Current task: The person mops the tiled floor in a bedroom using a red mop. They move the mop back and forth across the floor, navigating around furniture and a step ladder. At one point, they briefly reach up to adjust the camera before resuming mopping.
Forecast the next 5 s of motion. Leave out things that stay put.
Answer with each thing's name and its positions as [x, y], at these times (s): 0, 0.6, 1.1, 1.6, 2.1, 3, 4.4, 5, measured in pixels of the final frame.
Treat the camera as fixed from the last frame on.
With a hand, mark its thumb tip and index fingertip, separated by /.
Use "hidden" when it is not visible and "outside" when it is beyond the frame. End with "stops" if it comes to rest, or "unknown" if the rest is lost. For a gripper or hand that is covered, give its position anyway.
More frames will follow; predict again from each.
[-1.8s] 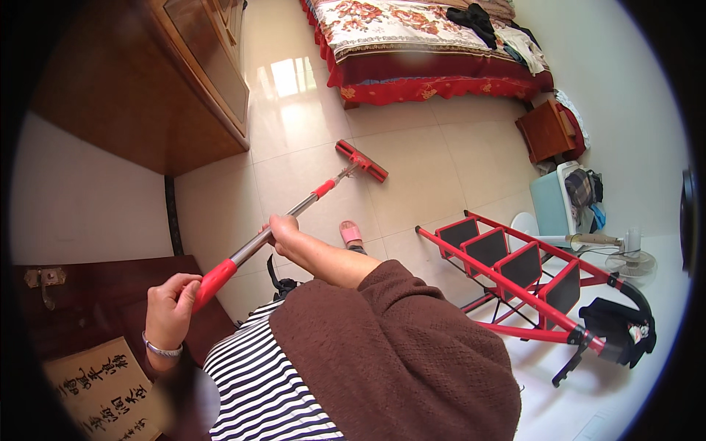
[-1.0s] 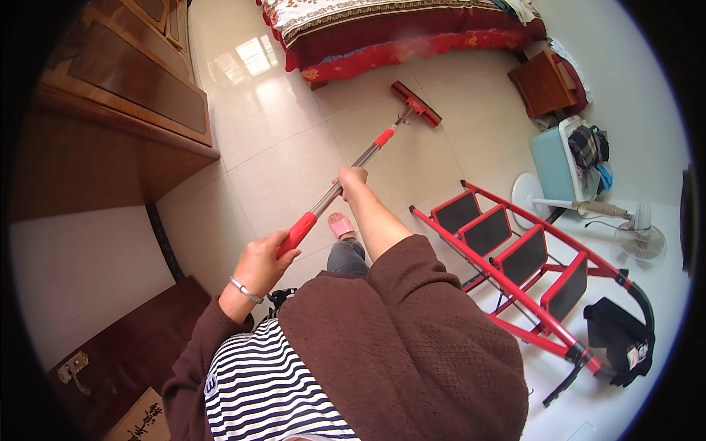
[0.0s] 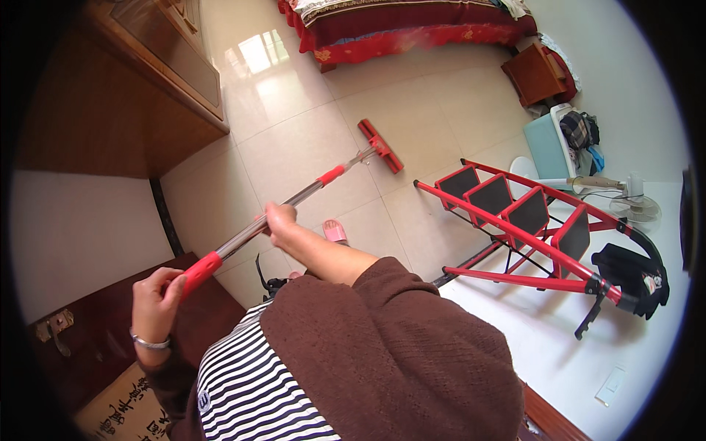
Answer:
red sponge mop with metal pole: [302, 195] [366, 159] [374, 187] [386, 178] [349, 206] [294, 304] [378, 295] [339, 323]
left hand: [183, 277]/[181, 275] [296, 243]/[286, 226] [307, 276]/[300, 252] [301, 245]/[300, 218] [260, 290]/[256, 267] [178, 352]/[174, 342] [296, 356]/[290, 344] [231, 381]/[229, 375]
right hand: [270, 205]/[269, 210] [340, 171]/[339, 173] [351, 198]/[354, 200] [360, 183]/[356, 186] [322, 209]/[322, 211] [264, 284]/[262, 287] [352, 283]/[350, 282] [305, 305]/[302, 305]

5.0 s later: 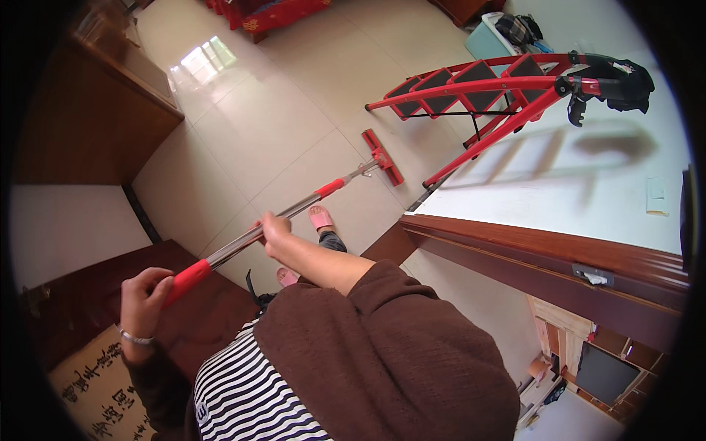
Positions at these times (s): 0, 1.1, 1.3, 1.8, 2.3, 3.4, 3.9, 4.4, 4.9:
red sponge mop with metal pole: [296, 208] [279, 225] [225, 251] [248, 144] [265, 128] [180, 84] [181, 85] [193, 175] [188, 97]
left hand: [168, 279]/[168, 274] [173, 305]/[172, 307] [130, 359]/[134, 363] [190, 257]/[182, 247] [256, 221]/[252, 226] [188, 119]/[187, 126] [194, 124]/[197, 127] [211, 278]/[214, 280] [206, 137]/[203, 139]
right hand: [265, 215]/[263, 218] [260, 224]/[256, 225] [205, 253]/[206, 253] [236, 173]/[237, 176] [260, 155]/[261, 157] [185, 111]/[192, 110] [193, 116]/[194, 103] [209, 208]/[220, 182] [199, 127]/[203, 117]

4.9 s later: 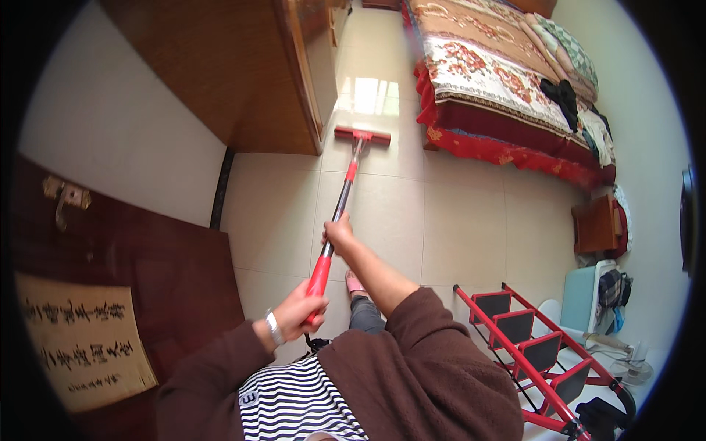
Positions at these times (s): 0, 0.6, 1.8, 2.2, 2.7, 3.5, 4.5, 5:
red sponge mop with metal pole: [341, 204] [363, 210] [477, 201] [443, 214] [338, 292] [337, 228] [313, 321] [387, 256]
left hand: [330, 302]/[324, 286] [342, 307]/[338, 290] [448, 240]/[445, 235] [399, 265]/[397, 258] [248, 377]/[256, 364] [291, 332]/[294, 321] [195, 375]/[196, 365] [305, 320]/[307, 316]
right hand: [327, 224]/[337, 214] [348, 233]/[357, 227] [460, 207]/[462, 208] [419, 221]/[428, 219] [315, 291]/[317, 293] [325, 238]/[327, 242] [296, 310]/[294, 311] [375, 255]/[373, 256]

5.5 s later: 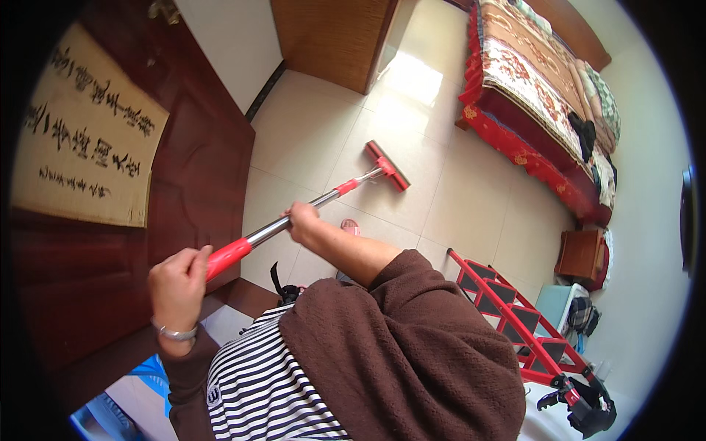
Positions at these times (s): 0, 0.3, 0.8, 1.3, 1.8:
red sponge mop with metal pole: [320, 202] [286, 200] [287, 189] [276, 232] [278, 218]
left hand: [204, 252]/[199, 264] [165, 293]/[162, 293] [161, 268]/[159, 272] [194, 331]/[184, 326] [181, 317]/[175, 313]
right hand: [293, 204]/[292, 204] [260, 216]/[259, 216] [262, 210]/[263, 214] [258, 241]/[258, 242] [255, 235]/[258, 239]

